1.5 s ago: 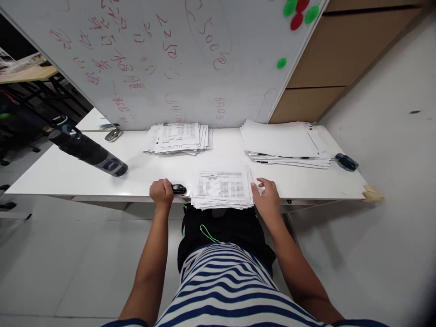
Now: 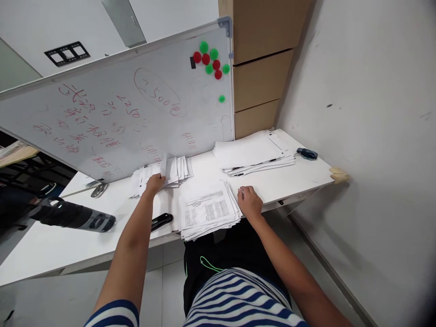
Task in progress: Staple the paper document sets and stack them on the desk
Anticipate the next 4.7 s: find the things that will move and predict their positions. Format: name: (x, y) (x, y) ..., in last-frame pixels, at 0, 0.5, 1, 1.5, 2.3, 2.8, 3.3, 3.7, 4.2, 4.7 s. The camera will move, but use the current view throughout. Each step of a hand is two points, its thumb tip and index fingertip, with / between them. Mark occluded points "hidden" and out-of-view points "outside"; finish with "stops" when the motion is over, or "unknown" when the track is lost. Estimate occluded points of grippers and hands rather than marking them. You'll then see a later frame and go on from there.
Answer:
black stapler: (161, 221) (161, 221) (161, 221) (161, 221) (161, 221) (161, 221) (161, 221) (163, 221) (161, 227) (168, 227)
paper set with black scribbles: (154, 172) (164, 167) (201, 192) (204, 204) (201, 205) (206, 207) (204, 216) (209, 221) (196, 224) (190, 227)
left hand: (165, 177)/(164, 181) (163, 174)/(162, 176) (174, 205)/(176, 200) (163, 219)/(169, 213) (185, 218)/(186, 210) (195, 220)/(195, 211) (188, 224)/(190, 219) (164, 224)/(158, 216) (163, 228)/(160, 221) (162, 219)/(161, 214)
right hand: (240, 191)/(240, 189) (240, 191)/(240, 189) (227, 214)/(222, 197) (224, 204)/(224, 198) (223, 203)/(222, 197) (222, 210)/(221, 203) (223, 216)/(222, 212) (224, 220)/(225, 216) (209, 221)/(209, 216) (200, 223)/(199, 213)

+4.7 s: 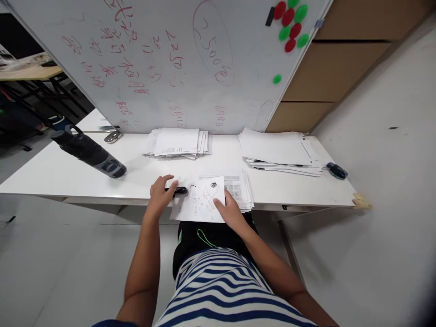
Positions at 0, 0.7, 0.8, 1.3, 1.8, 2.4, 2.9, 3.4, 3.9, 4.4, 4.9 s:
black stapler: (176, 192) (171, 194) (171, 191) (173, 191) (173, 192) (174, 192) (174, 192) (171, 189) (168, 186) stops
paper set with black scribbles: (201, 199) (200, 199) (201, 197) (206, 199) (225, 183) (220, 186) (216, 191) stops
left hand: (175, 183)/(174, 178) (188, 174)/(184, 171) (180, 170)/(178, 168) (163, 182)/(169, 189) stops
right hand: (214, 198)/(213, 189) (211, 198)/(213, 187) (212, 200)/(215, 186) (221, 198)/(216, 193) (247, 187)/(243, 183) (241, 187)/(238, 182) (237, 185)/(243, 173) (249, 182)/(252, 174) (258, 178)/(258, 173) stops

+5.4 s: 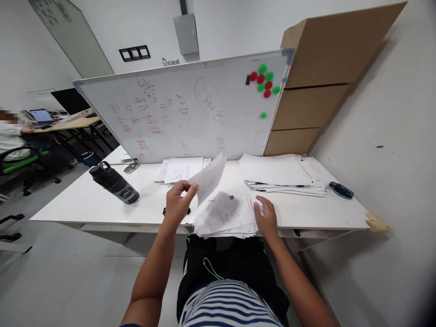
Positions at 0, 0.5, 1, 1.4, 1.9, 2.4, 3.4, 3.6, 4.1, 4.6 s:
black stapler: (174, 212) (174, 212) (174, 212) (174, 212) (174, 212) (174, 212) (183, 216) stops
paper set with a small handwritten table: (208, 179) (219, 209) (217, 209) (223, 203) (219, 205) (220, 212) (206, 222) stops
left hand: (195, 185)/(191, 191) (189, 204)/(187, 209) (200, 211)/(203, 204) (205, 207)/(205, 203) (208, 209)/(206, 204) (201, 210)/(198, 202) (187, 220)/(184, 214) (185, 209)/(185, 206) (199, 198)/(192, 195) (147, 213)/(158, 204)
right hand: (256, 205)/(255, 198) (240, 211)/(237, 203) (239, 206)/(244, 193) (245, 204)/(246, 203) (238, 212)/(239, 213) (242, 216)/(244, 218) (222, 224)/(221, 218) (221, 225)/(221, 217) (219, 224)/(220, 216) (221, 230)/(218, 224)

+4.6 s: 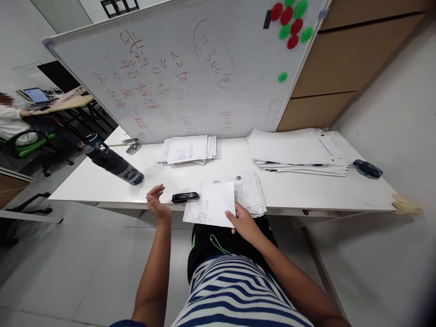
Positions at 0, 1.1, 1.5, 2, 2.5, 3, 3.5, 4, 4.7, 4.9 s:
black stapler: (185, 197) (184, 197) (186, 197) (187, 195) (178, 182) (173, 184) stops
paper set with a small handwritten table: (211, 203) (228, 194) stops
paper set with a printed form: (187, 149) (187, 149) (187, 149) (187, 149) (187, 149) (187, 149) (188, 148) (225, 160) (230, 188) (231, 185)
left hand: (151, 196)/(161, 186) (178, 198)/(181, 193) (178, 198)/(181, 193) (179, 197)/(180, 192) (172, 175)/(170, 172) (203, 159)/(203, 156) (199, 156)/(201, 158) (208, 162)/(207, 165) (203, 178)/(195, 170) (204, 182)/(204, 173)
right hand: (227, 211)/(224, 205) (250, 200)/(247, 197) (248, 193)/(248, 195) (263, 190)/(269, 179) (276, 186)/(282, 177) (276, 185)/(281, 177) (276, 185)/(281, 178) (273, 185)/(277, 179) (254, 198)/(253, 191) (260, 193)/(256, 188)

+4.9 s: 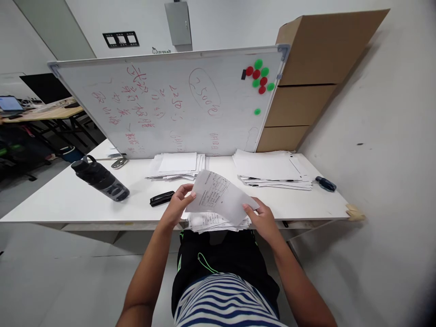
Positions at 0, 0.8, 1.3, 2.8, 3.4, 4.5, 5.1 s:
black stapler: (162, 198) (162, 198) (162, 198) (173, 204) stops
paper set with a printed form: (219, 197) (220, 206) (219, 205) (216, 210) (208, 209) (205, 212) (196, 218)
left hand: (195, 194)/(194, 186) (207, 203)/(209, 199) (208, 200)/(207, 194) (177, 205)/(175, 198) (177, 209)/(176, 201) (179, 209)/(177, 201) (179, 186)/(179, 191)
right hand: (244, 204)/(241, 200) (241, 197)/(242, 194) (239, 199)/(239, 197) (237, 211)/(234, 209) (225, 209)/(222, 206) (222, 214)/(219, 207) (212, 219)/(208, 213)

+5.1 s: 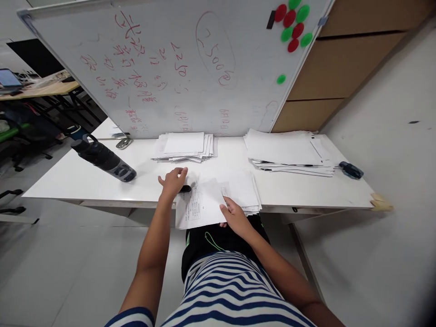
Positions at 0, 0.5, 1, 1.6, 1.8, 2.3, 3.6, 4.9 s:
paper set with a printed form: (203, 202) (202, 199) (213, 204) (238, 195) (230, 198) hidden (241, 209) (241, 209)
paper set with text and dark smudges: (184, 143) (184, 143) (184, 143) (184, 143) (184, 143) (184, 143) (185, 142) (239, 155)
left hand: (185, 169)/(185, 174) (192, 172)/(188, 171) (174, 177)/(177, 176) (177, 181)/(178, 189) (177, 181)/(179, 189) (177, 181)/(179, 189) (203, 152)/(199, 148) (200, 152)/(196, 161)
right hand: (220, 204)/(216, 197) (219, 207)/(216, 200) (220, 205)/(216, 203) (253, 201)/(249, 203) (246, 203)/(245, 207) unknown

